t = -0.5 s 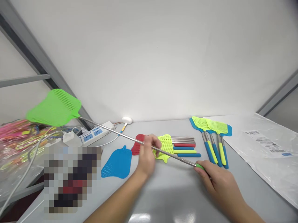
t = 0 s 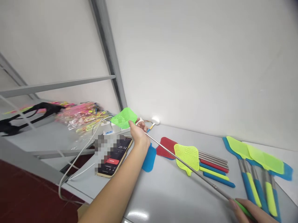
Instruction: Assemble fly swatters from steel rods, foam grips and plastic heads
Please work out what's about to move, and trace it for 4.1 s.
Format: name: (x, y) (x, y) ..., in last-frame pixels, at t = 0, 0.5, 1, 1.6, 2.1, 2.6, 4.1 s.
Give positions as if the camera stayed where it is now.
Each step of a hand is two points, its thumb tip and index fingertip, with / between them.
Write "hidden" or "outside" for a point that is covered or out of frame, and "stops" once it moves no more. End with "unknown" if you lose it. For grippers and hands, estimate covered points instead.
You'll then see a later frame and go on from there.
green telescopic fly swatter: (172, 155) (194, 163) (187, 157) (182, 156) (186, 160) (190, 160) (260, 169)
left hand: (131, 121)/(140, 120) (173, 138)/(183, 153) (182, 142)/(193, 159) (173, 136)/(184, 152) (180, 137)/(188, 153) (184, 142)/(192, 156) (189, 147)/(188, 159)

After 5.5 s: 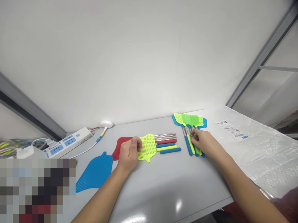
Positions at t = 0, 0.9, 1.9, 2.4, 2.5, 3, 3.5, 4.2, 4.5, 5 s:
neon yellow swatter head: (147, 147) (147, 147) (145, 151) (147, 150) (146, 153) (146, 160) (146, 163) (145, 167) stops
steel rod with yellow grip: (158, 149) (158, 149) (158, 149) (158, 149) (158, 151) (157, 151) (171, 129) (165, 133) (168, 122) (129, 164)
left hand: (135, 138)/(141, 149) (134, 139)/(140, 150) (143, 142)/(142, 134) (148, 145)/(142, 133) (147, 143)/(142, 133) (150, 145)/(149, 138) (160, 154)/(160, 151) (124, 119)/(128, 126) (105, 95)/(121, 100) (94, 148)/(111, 151)
right hand: (192, 136)/(191, 137) (192, 137)/(190, 137) (163, 139)/(164, 142) (164, 145)/(164, 149) (163, 147)/(163, 150) (160, 150)/(161, 151) (169, 131)/(170, 133) (168, 132)/(169, 134) (169, 128)/(168, 127) (143, 180)/(141, 174)

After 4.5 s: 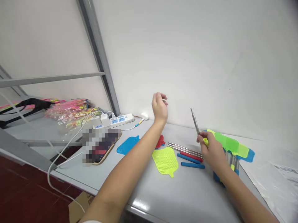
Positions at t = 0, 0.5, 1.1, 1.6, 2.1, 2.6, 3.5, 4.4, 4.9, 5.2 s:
neon yellow swatter head: (165, 160) (165, 160) (165, 160) (165, 160) (165, 160) (163, 160) (165, 182) stops
steel rod with yellow grip: (199, 131) (157, 148) (157, 147) (167, 151) (166, 155) (147, 131) (155, 140) stops
left hand: (157, 93)/(165, 99) (144, 125)/(151, 132) (149, 128)/(155, 136) (167, 141)/(169, 149) (163, 146)/(170, 148) (144, 120)/(149, 125) (151, 129)/(154, 133) (157, 134)/(159, 138) (158, 138)/(160, 142) (158, 138)/(160, 142)
right hand: (199, 138)/(198, 136) (163, 167)/(162, 162) (160, 165)/(164, 172) (163, 162)/(165, 170) (164, 165)/(164, 171) (161, 175)/(158, 162) (160, 181)/(164, 175) (157, 180)/(162, 174) stops

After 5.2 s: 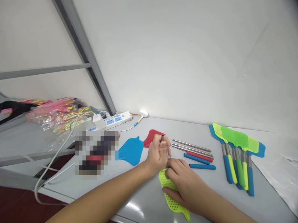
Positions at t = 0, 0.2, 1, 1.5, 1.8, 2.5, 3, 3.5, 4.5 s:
neon yellow swatter head: (173, 191) (172, 193) (188, 192) (215, 142) (213, 144) (211, 145) (209, 146) (207, 147) (205, 149)
steel rod with yellow grip: (162, 144) (163, 152) (161, 148) (166, 151) (165, 150) (166, 151) (165, 150) (164, 150) (162, 146)
left hand: (163, 143)/(165, 146) (171, 153)/(171, 151) (175, 145)/(176, 144) (185, 153)/(182, 150) (184, 152)/(181, 148) (185, 154)/(180, 149) (184, 153)/(180, 149) (184, 154)/(179, 149) (180, 151)/(176, 150)
right hand: (166, 189)/(168, 182) (164, 196)/(164, 176) (173, 172)/(184, 166) (225, 128)/(222, 136) (220, 128)/(218, 134) (218, 129)/(217, 135) (215, 129)/(215, 137) (204, 138)/(208, 139) (200, 139)/(203, 141)

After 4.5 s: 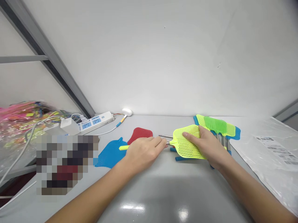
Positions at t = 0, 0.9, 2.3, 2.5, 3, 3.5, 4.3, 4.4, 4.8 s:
neon yellow swatter head: (189, 142) (190, 132) (192, 137) (192, 137) (189, 139) (187, 139) (192, 131) (192, 131) (211, 127)
steel rod with yellow grip: (145, 146) (144, 139) (145, 139) (145, 139) (144, 143) (141, 140) (147, 144) (146, 144) (150, 136)
left hand: (165, 147)/(161, 147) (161, 140)/(156, 138) (161, 141)/(159, 138) (162, 142)/(159, 139) (159, 143)/(159, 143) (158, 141)/(157, 140) (166, 144)/(160, 146) (166, 144)/(159, 146) (155, 137)/(147, 142)
right hand: (183, 132)/(186, 134) (193, 131)/(197, 129) (192, 129)/(190, 127) (191, 129)/(189, 128) (188, 132)/(187, 128) (186, 133)/(184, 127) (178, 139)/(172, 139) (178, 139)/(172, 139) (191, 130)/(186, 130)

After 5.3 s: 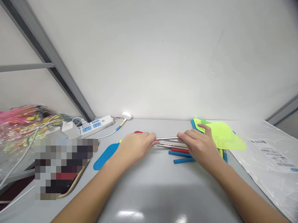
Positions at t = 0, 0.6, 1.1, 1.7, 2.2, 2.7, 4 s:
neon yellow swatter head: (223, 136) (214, 138) (214, 140) (206, 138) (202, 137) stops
steel rod with yellow grip: (157, 139) (149, 142) (149, 139) (145, 140) (142, 139) (136, 136) (140, 139)
left hand: (158, 142)/(150, 146) (163, 145)/(156, 147) (158, 141)/(151, 144) (158, 141)/(150, 142) (159, 142)/(151, 143) (151, 137)/(143, 141) (159, 141)/(150, 143)
right hand: (188, 137)/(180, 140) (183, 141)/(175, 141) (184, 139)/(181, 144) (184, 139)/(181, 141) (184, 140)/(182, 145) (193, 132)/(204, 112) (185, 139)/(181, 144)

